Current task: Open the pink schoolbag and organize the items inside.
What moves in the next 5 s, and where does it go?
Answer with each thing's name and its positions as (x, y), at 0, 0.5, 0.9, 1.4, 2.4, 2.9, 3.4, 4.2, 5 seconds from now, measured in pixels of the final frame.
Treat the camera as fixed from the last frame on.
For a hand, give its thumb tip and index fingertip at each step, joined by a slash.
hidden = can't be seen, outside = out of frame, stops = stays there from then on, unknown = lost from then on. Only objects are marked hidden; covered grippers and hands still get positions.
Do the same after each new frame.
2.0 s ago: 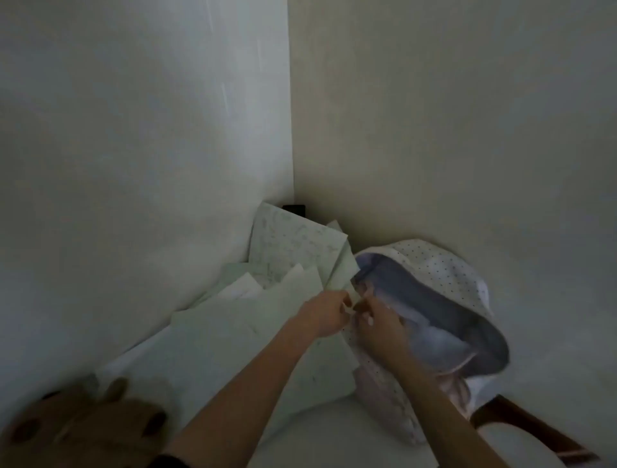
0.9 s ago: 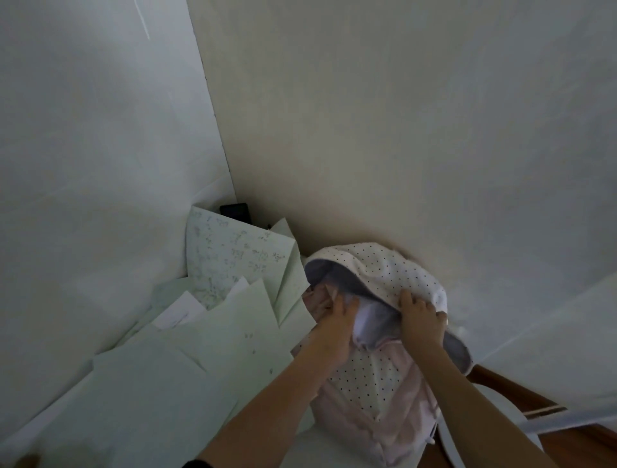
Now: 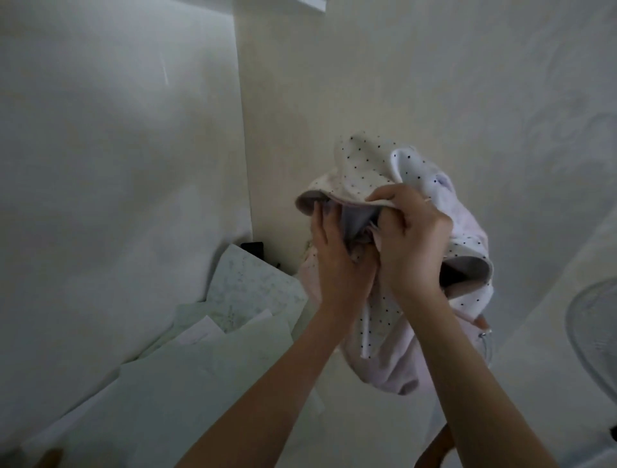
pink polka-dot schoolbag: (400, 265) (159, 327) (159, 435) (165, 435) (170, 433) (168, 436) (164, 429) (182, 447) outside
left hand: (365, 237)/(331, 200) (235, 263)/(239, 256) (206, 428)/(207, 382) (205, 441)/(172, 401) (178, 367)/(169, 365) (192, 369)/(194, 372) (174, 344)/(162, 353) (174, 360)/(172, 366) outside/(137, 453)
right hand: (392, 209)/(369, 198) (282, 277)/(276, 264) (260, 403)/(275, 391) (231, 393)/(236, 400) (209, 407)/(215, 408) (209, 364)/(198, 364) (188, 422)/(168, 428) (183, 366)/(180, 352) (200, 443)/(186, 434)

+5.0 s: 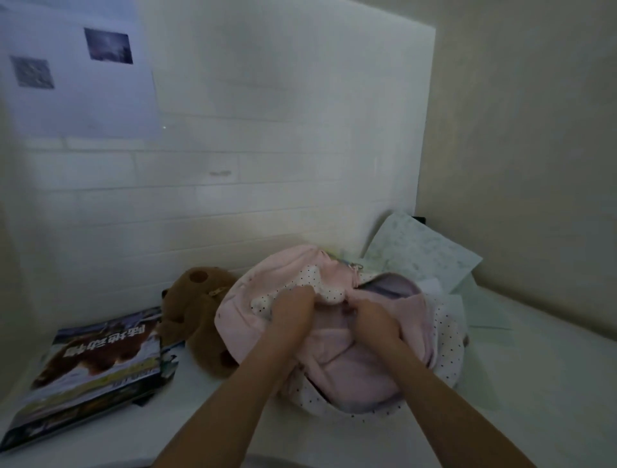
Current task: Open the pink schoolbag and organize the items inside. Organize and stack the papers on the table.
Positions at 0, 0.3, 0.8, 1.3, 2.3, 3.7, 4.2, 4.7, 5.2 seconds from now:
pink polka-dot schoolbag: (337, 333) (336, 324) (334, 321) (333, 312) (556, 170) outside (514, 286) stops
pale green handwritten sheet: hidden hidden hidden hidden (315, 325) (315, 325) (315, 325) (323, 309) (368, 302)
left hand: (305, 295)/(307, 294) (301, 262)/(298, 277) (364, 325)/(356, 276) (369, 373)/(393, 299) (551, 137)/(549, 138) (540, 348)/(530, 307) (362, 319)/(356, 295) (338, 294)/(330, 276) (350, 306)/(331, 286)
right hand: (352, 316)/(340, 309) (329, 334)/(336, 320) (352, 284)/(353, 276) (396, 262)/(400, 269) (599, 193)/(597, 183) (585, 335)/(585, 320) (361, 320)/(369, 301) (379, 294)/(387, 288) (436, 281)/(444, 280)

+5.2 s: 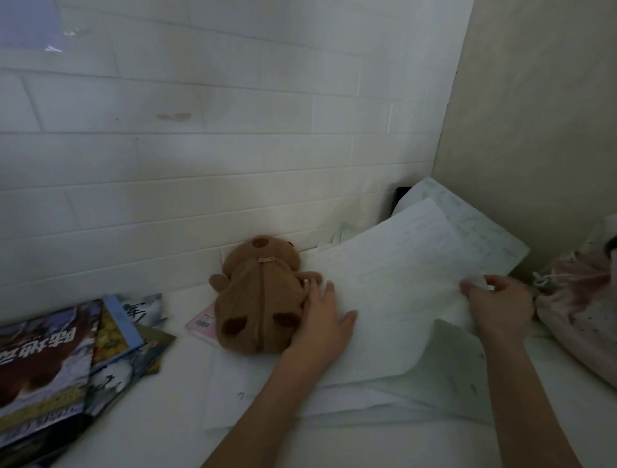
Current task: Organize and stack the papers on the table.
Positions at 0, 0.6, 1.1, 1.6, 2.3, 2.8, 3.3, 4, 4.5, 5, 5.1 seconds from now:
pale green handwritten sheet: (376, 304) (401, 293) (369, 321) (368, 319) (356, 312) (347, 302) (342, 322) (340, 273) (358, 324) (360, 371) (359, 370)
pale green folded sheet: (453, 371) (453, 371) (453, 371) (453, 371) (453, 371) (418, 330) (386, 292) (419, 292) (429, 240) (354, 306) (354, 304)
left hand: (352, 306)/(328, 277) (348, 303)/(331, 288) (360, 315)/(323, 278) (323, 307)/(327, 280) (312, 303)/(325, 287) (312, 301)/(326, 288) (315, 302)/(332, 291) (322, 299)/(329, 285) (327, 292)/(334, 288) (313, 304)/(290, 266) (313, 305)/(292, 265)
right hand: (465, 278)/(474, 275) (474, 265)/(452, 270) (390, 309)/(407, 292) (427, 292)/(430, 285) (437, 319)/(479, 312) unknown

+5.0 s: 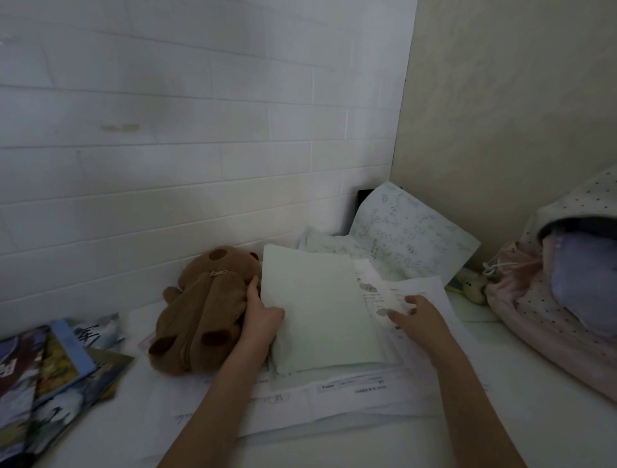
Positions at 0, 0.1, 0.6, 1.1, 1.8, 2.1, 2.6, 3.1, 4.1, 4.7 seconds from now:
brown plush pencil case: (204, 312) (204, 312) (174, 316) (179, 319) (179, 319) (179, 319) (179, 319) (179, 319) (151, 331) (155, 335)
pale green handwritten sheet: (328, 372) (327, 371) hidden hidden (308, 363) (313, 364) hidden hidden hidden hidden
pale green folded sheet: (320, 309) (320, 306) (278, 289) (288, 294) (295, 289) (304, 292) (325, 294) (345, 296) (320, 317) (340, 321)
white printed exam paper: (374, 294) (374, 294) (373, 298) (350, 269) (397, 258) (465, 223) (311, 311) (302, 304) (262, 304) (279, 297)
white printed exam paper: (308, 400) (308, 400) (308, 400) (308, 400) (308, 400) (308, 400) (308, 400) (323, 382) (358, 326) (369, 316)
left hand: (279, 310)/(255, 274) (279, 311)/(256, 272) (229, 300)/(216, 259) (245, 304)/(231, 260) (269, 303)/(252, 263) (277, 303)/(273, 282) (290, 306)/(285, 293) (271, 308)/(253, 268) (225, 297)/(208, 258) (246, 297)/(225, 253)
right hand: (386, 308)/(407, 297) (381, 303)/(398, 288) (425, 310)/(438, 305) (367, 297)/(365, 288) (438, 280)/(430, 282) (492, 281)/(480, 280) (355, 293)/(351, 287) (376, 326)/(381, 319) (434, 307)/(447, 286) (434, 284)/(455, 266)

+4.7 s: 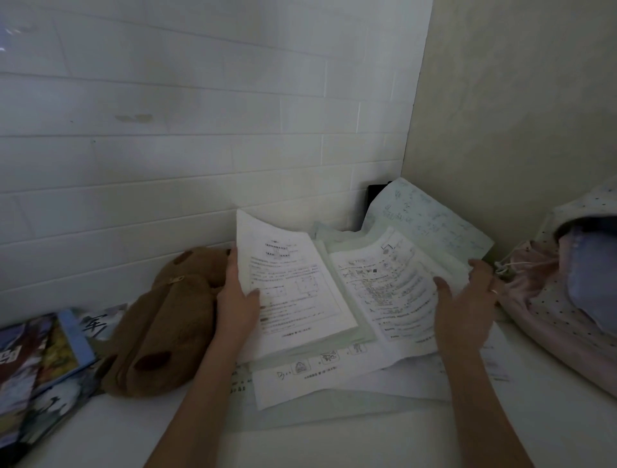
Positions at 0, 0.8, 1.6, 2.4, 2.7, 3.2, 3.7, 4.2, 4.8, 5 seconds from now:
white printed exam paper: (287, 290) (310, 296) (302, 302) (296, 297) (297, 302) (273, 343) hidden hidden hidden hidden
white printed exam paper: (381, 309) (353, 262) (374, 297) (383, 302) (425, 252) (335, 278) (288, 291) (287, 292) (281, 293) (296, 295)
pale green folded sheet: (439, 261) (439, 261) (439, 261) (439, 261) (439, 261) (439, 261) (439, 261) (381, 278) (365, 277) (399, 203)
left hand: (254, 289)/(235, 245) (280, 292)/(286, 280) (296, 308)/(296, 292) (277, 303)/(277, 287) (280, 302)/(279, 289) (289, 294)/(289, 279) (257, 294)/(243, 263) (254, 294)/(235, 252) (255, 296)/(240, 251) (262, 296)/(267, 273)
right hand: (444, 281)/(466, 263) (357, 271)/(372, 285) (383, 284)/(388, 297) (385, 301)/(388, 304) (528, 284)/(553, 285) (384, 282)/(382, 281) (430, 295)/(469, 294) (405, 290)/(409, 288) (414, 298)/(404, 280) (423, 267)/(429, 241)

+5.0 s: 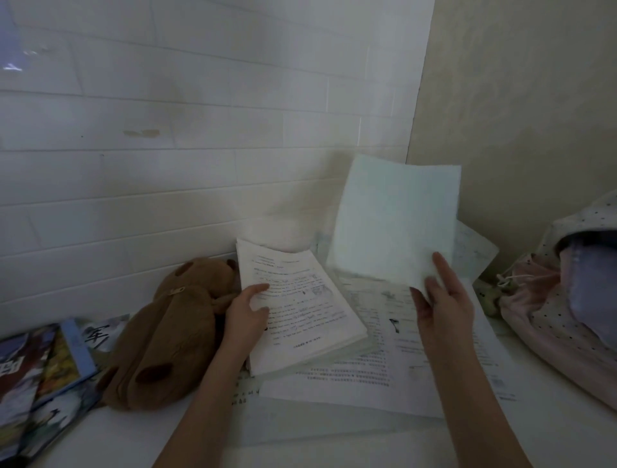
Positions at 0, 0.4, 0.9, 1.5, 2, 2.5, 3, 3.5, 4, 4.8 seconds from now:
white printed exam paper: (297, 307) (290, 368) hidden hidden hidden hidden hidden hidden hidden hidden
pale green folded sheet: (397, 222) (306, 307) (308, 312) (306, 314) (309, 314) (306, 310) (311, 312) (305, 312) (293, 307) (267, 262)
white printed exam paper: (395, 352) (395, 352) (407, 353) (396, 357) (396, 356) (428, 336) (406, 309) (381, 317) (373, 306) (319, 311)
left hand: (263, 308)/(268, 284) (277, 302)/(275, 301) (273, 313)/(255, 283) (272, 314)/(253, 271) (271, 315)/(254, 273) (273, 312)/(284, 290) (272, 313)/(286, 298) (275, 312)/(288, 300) (280, 311)/(287, 290) (292, 316)/(272, 278)
right hand: (423, 279)/(430, 254) (341, 324)/(344, 290) (440, 324)/(474, 316) (435, 293)/(466, 304) (414, 331)/(432, 322) (374, 308)/(370, 293) (467, 273)/(499, 254) (415, 274)/(373, 289) (414, 299)/(415, 307) (358, 311)/(367, 294)

